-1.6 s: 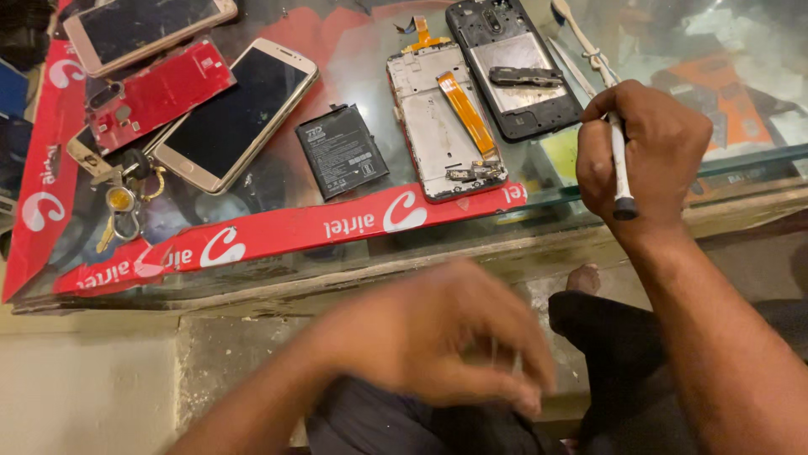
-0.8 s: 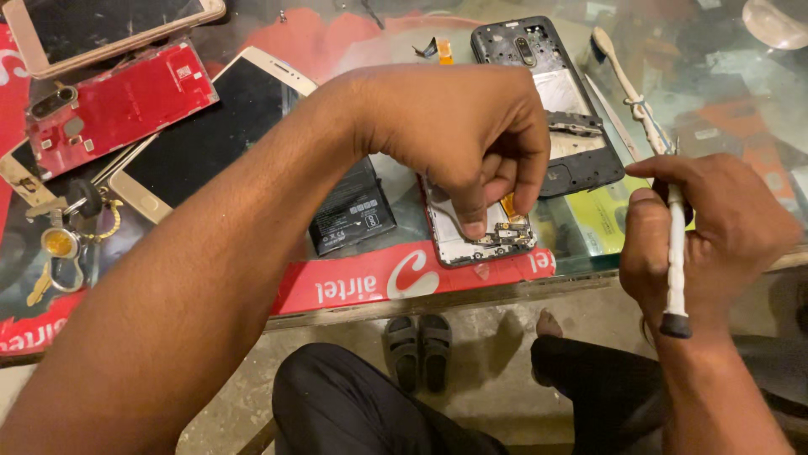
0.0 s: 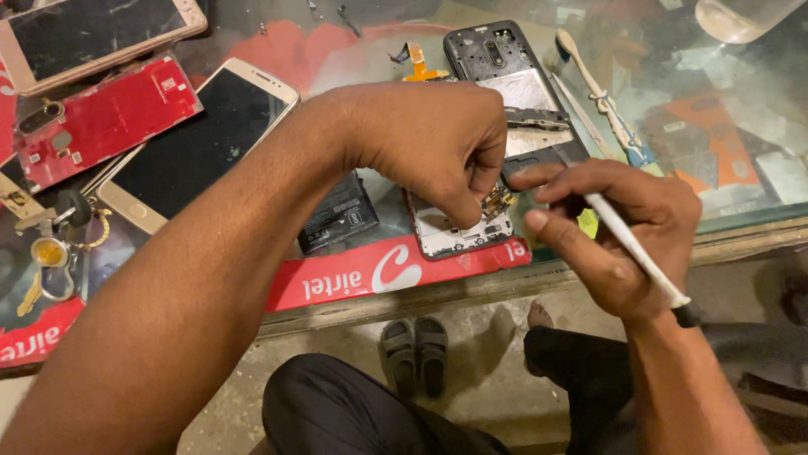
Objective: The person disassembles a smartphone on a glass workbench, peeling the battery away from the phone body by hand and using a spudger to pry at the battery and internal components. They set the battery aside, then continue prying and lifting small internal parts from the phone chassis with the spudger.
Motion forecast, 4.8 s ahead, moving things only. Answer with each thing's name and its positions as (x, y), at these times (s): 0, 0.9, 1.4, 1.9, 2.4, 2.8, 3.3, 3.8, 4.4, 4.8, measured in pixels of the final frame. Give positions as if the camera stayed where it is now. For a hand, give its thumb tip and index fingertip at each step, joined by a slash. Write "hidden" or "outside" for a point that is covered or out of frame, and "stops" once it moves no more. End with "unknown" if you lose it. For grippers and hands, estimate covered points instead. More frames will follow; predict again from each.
white precision screwdriver: (625, 236) (611, 232) (609, 242) (605, 239) (606, 234) (611, 231) (609, 235) (609, 239) (609, 236) (613, 233)
small circuit board: (495, 202) (504, 195) (500, 201) (506, 203) (499, 198) (500, 198) (505, 209) (508, 213) (499, 217) (491, 216)
left hand: (457, 218)/(452, 212) (480, 209)/(488, 202) (479, 206)/(491, 203) (484, 211)/(493, 205) (478, 197)/(487, 195) (479, 202)/(483, 197) (485, 207)/(492, 202) (491, 209)/(495, 203) (457, 208)/(479, 197) (456, 199)/(466, 192)
right hand: (543, 201)/(548, 194) (531, 195)/(558, 185) (523, 202)/(554, 204) (523, 201)/(553, 201) (522, 208)/(556, 205) (525, 205)/(564, 191) (524, 206)/(559, 199) (525, 205)/(560, 202) (525, 203)/(566, 193) (526, 209)/(571, 198)

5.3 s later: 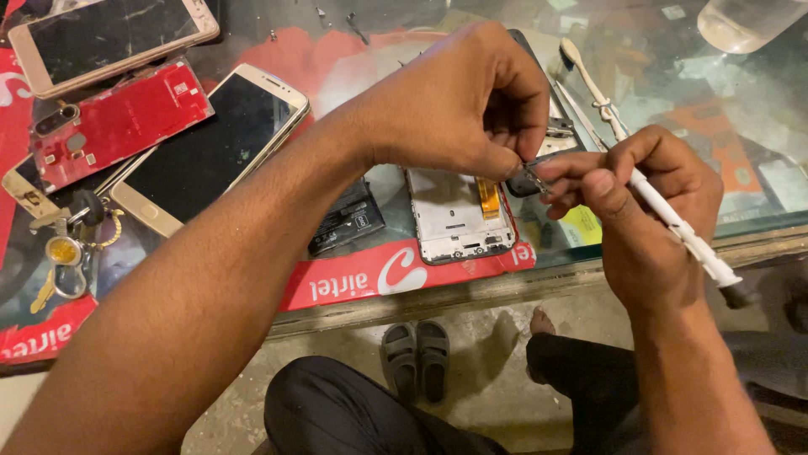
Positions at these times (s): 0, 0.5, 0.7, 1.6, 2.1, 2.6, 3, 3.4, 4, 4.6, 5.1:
white precision screwdriver: (670, 216) (672, 225) (670, 228) (666, 226) (666, 219) (668, 220) (669, 220) (655, 224) (706, 254) (596, 263) (579, 273)
small circuit board: (535, 178) (553, 176) (535, 180) (536, 183) (554, 166) (542, 170) (542, 170) (554, 158) (459, 175) (478, 202) (475, 205)
left hand: (512, 171)/(512, 159) (509, 181)/(510, 173) (507, 198)/(516, 174) (507, 211)/(537, 174) (519, 173)/(530, 165) (512, 182)/(530, 160) (511, 181)/(531, 160) (534, 168)/(555, 139) (456, 201)/(457, 142) (484, 233)/(482, 167) (478, 224)/(477, 171)
right hand: (577, 184)/(609, 183) (568, 199)/(623, 185) (564, 188)/(621, 183) (570, 177)/(632, 180) (570, 173)/(636, 177) (570, 175)/(633, 176) (568, 174)/(633, 176) (548, 189)/(618, 188) (624, 205)/(629, 194) (516, 221)/(544, 224) (502, 214)/(531, 223)

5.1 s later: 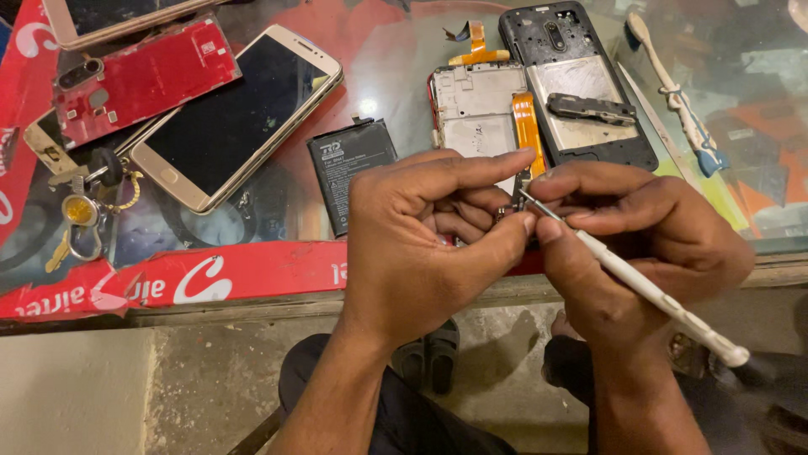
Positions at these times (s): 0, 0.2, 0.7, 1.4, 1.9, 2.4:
white precision screwdriver: (635, 278) (628, 278) (626, 282) (618, 280) (610, 282) (609, 281)
left hand: (521, 215)/(525, 155) (519, 214)/(524, 158) (522, 216)/(522, 160) (524, 220)/(518, 171) stops

